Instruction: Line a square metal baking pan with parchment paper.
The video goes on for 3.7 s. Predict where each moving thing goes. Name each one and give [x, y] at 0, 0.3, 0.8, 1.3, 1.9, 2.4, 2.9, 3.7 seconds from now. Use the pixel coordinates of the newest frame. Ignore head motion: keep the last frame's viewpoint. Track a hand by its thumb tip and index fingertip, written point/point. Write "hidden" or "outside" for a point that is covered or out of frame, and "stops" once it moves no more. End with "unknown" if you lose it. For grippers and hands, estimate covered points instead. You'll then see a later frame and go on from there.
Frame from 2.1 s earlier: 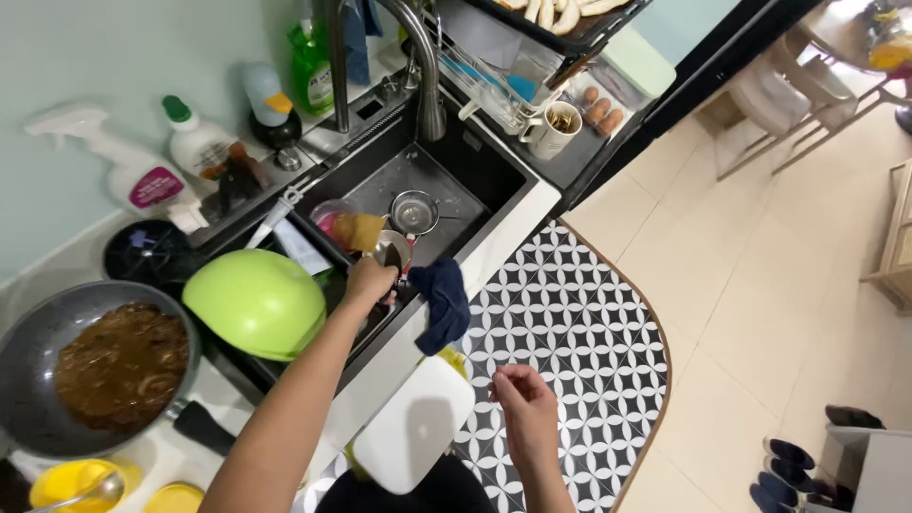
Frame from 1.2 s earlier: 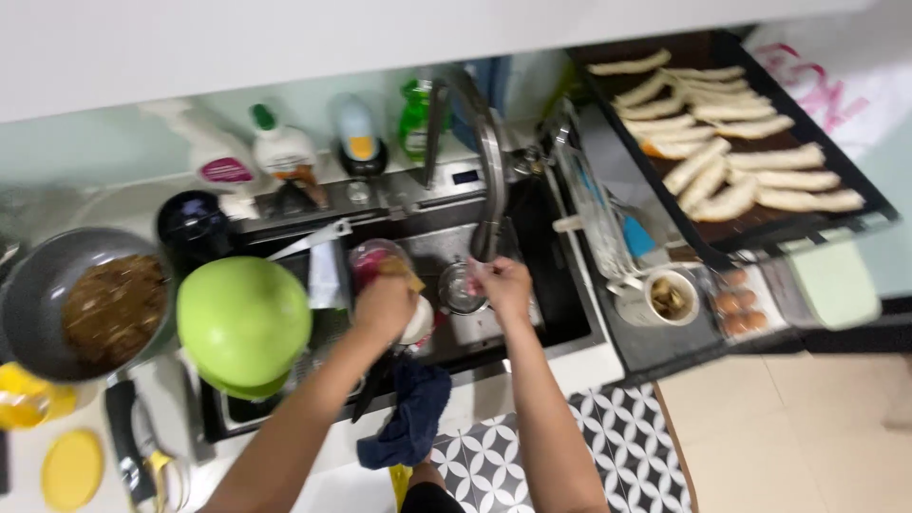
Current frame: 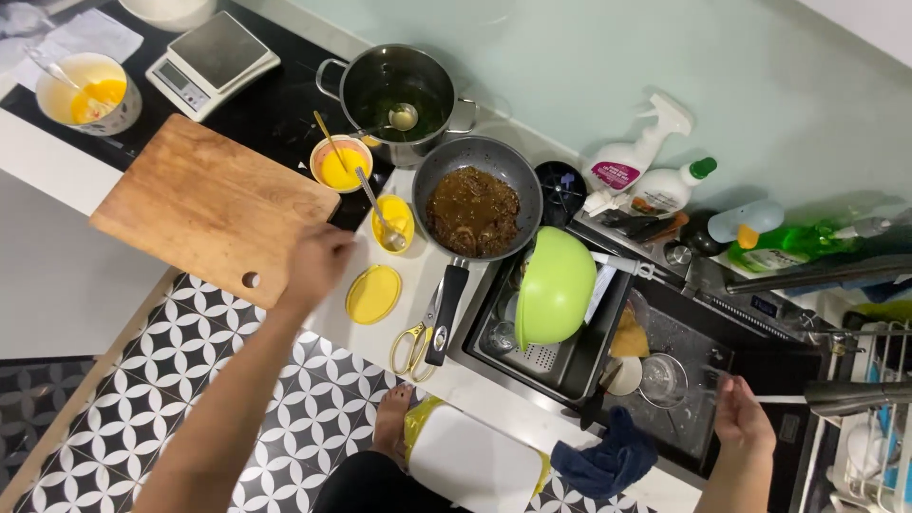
wooden cutting board: [214, 209] [214, 209] [311, 278] [454, 379] [694, 421] [710, 406] stops
left hand: [344, 241]/[345, 236] [262, 259]/[228, 263] unknown
right hand: [744, 382]/[737, 377] [745, 392]/[743, 381] [783, 417]/[779, 406] [772, 402]/[767, 392] [769, 402]/[761, 387] [767, 412]/[751, 401] [784, 405]/[762, 397] outside

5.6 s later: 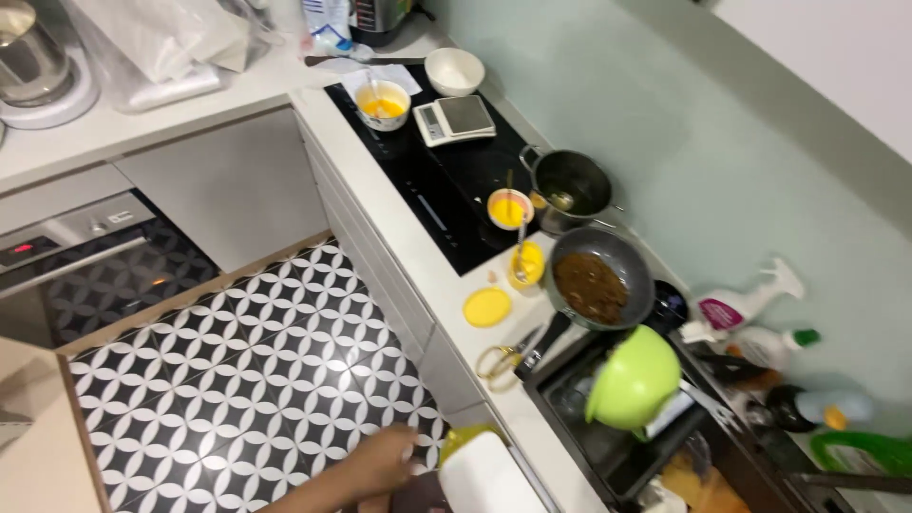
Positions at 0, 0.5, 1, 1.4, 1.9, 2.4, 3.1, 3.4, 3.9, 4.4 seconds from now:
patterned bowl of egg yolk mixture: [383, 105] [383, 105] [383, 105] [383, 105] [374, 112] [371, 114] [371, 118] [371, 115] [372, 118] [376, 149]
red silicone brush with clear handle: [375, 94] [375, 94] [375, 94] [366, 69] [367, 80] [377, 77] [370, 80] [355, 96] [370, 102] hidden
left hand: [421, 469]/[421, 453] [289, 364]/[287, 360] [357, 79]/[348, 76] [348, 58]/[357, 55] [349, 68]/[357, 63] [361, 65]/[371, 64] [360, 63]/[362, 67] [359, 73]/[358, 78] [363, 79]/[361, 84] [358, 75]/[365, 79]

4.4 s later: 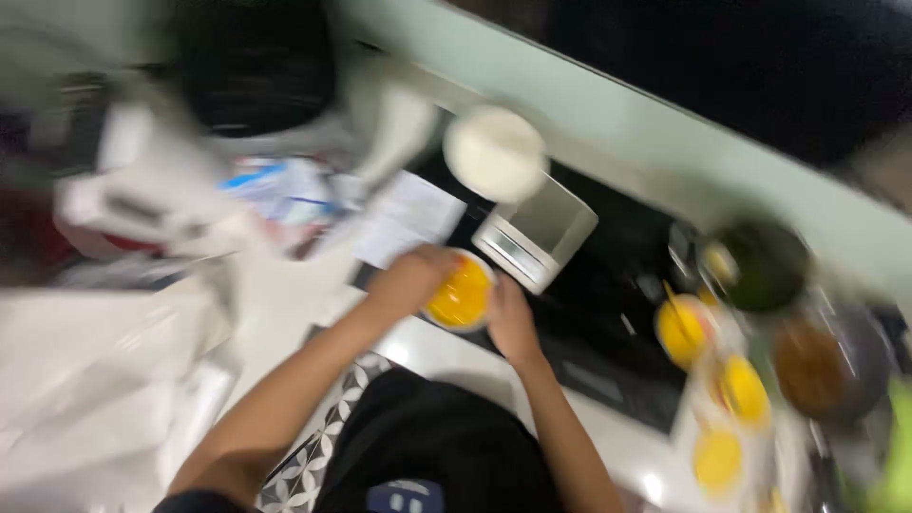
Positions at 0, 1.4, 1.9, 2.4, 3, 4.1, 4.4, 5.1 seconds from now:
patterned bowl of egg yolk mixture: [459, 291] [499, 298] [499, 306] [509, 294] [519, 316] [576, 444] [565, 434] [530, 300]
red silicone brush with clear handle: hidden [474, 304] [529, 284] [520, 288] [524, 309] [517, 419] [513, 469] [520, 280]
left hand: [447, 274]/[452, 266] [478, 278]/[468, 280] [517, 303]/[520, 287] [515, 274]/[515, 271] [521, 313]/[523, 295] unknown
right hand: [491, 290]/[494, 278] [555, 284]/[530, 272] [562, 286]/[542, 275] [575, 292]/[551, 275] [603, 299]/[556, 285] [729, 425]/[595, 372] [715, 408]/[597, 353] [597, 289]/[565, 280]

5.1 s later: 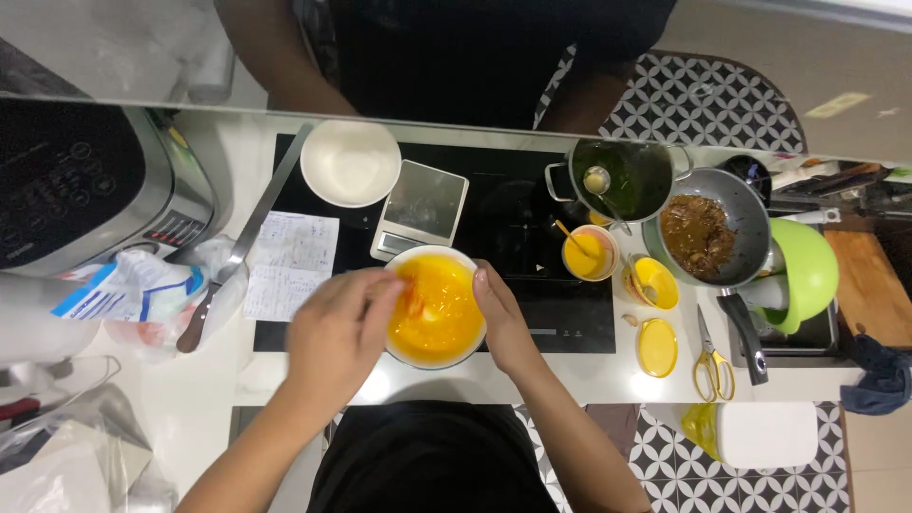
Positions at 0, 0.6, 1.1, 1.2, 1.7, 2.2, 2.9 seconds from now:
patterned bowl of egg yolk mixture: [433, 306] [475, 216] hidden hidden hidden [467, 162] hidden
red silicone brush with clear handle: [408, 298] hidden hidden hidden hidden [453, 158] hidden
white digital kitchen scale: [420, 212] [420, 212] [420, 212] [420, 212] [404, 236] [288, 267] hidden
left hand: [389, 287]/[380, 280] [479, 186]/[475, 177] [441, 191]/[440, 183] [443, 187]/[440, 183] [383, 269]/[363, 248] [371, 260]/[342, 242] unknown
right hand: [482, 272]/[456, 273] [520, 206]/[498, 202] [478, 209]/[480, 205] [484, 208]/[493, 203] [510, 177]/[533, 184] [448, 240]/[452, 226] [206, 460]/[156, 461]

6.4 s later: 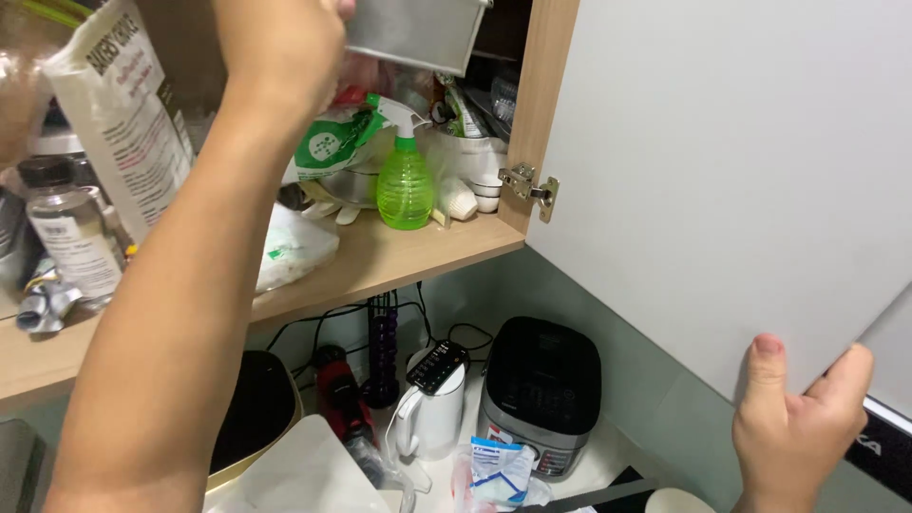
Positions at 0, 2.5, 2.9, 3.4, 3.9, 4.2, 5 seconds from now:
right hand: [767, 351]/[791, 373] outside outside outside outside outside outside

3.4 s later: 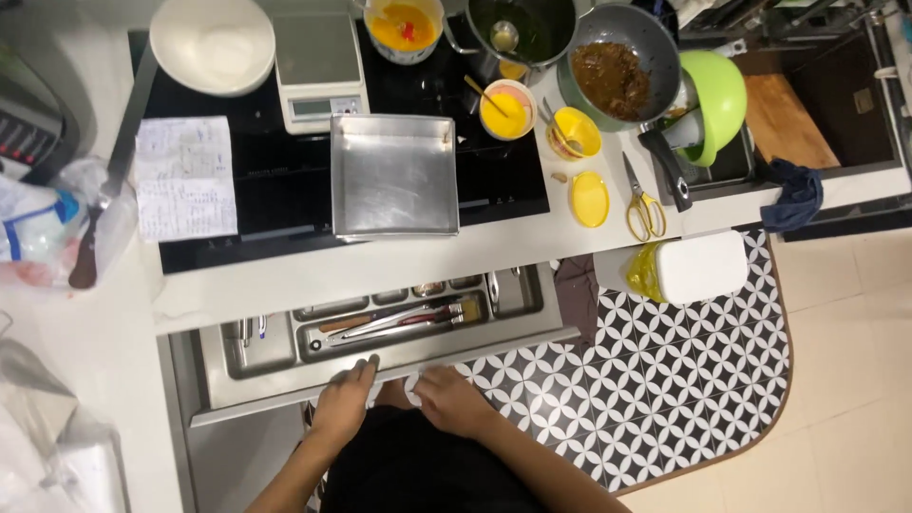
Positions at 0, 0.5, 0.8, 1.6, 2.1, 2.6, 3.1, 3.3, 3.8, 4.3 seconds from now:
square metal baking pan: [395, 175] [395, 175] [395, 175] [395, 175] [395, 175] [395, 175] [395, 175] [395, 175] [423, 240] [362, 274]
orange and white parchment paper box: hidden hidden hidden [518, 310] [518, 310] [505, 372] [335, 429] [257, 401] [239, 262] [310, 171]
left hand: [354, 395]/[368, 359] [360, 376]/[355, 357] [375, 354]/[364, 328] [402, 431]/[405, 421] [403, 443]/[407, 432] [449, 432]/[438, 420] [324, 481]/[324, 411] [276, 435]/[255, 370] [235, 292]/[241, 252] [280, 196]/[311, 168]
right hand: [424, 405]/[420, 395] [439, 385]/[422, 356] [444, 346]/[435, 320] [495, 359]/[500, 348] [518, 342]/[526, 325] [496, 415]/[515, 409] [406, 416]/[414, 407] [424, 302]/[435, 292] [469, 257]/[478, 228] [408, 237]/[412, 215]

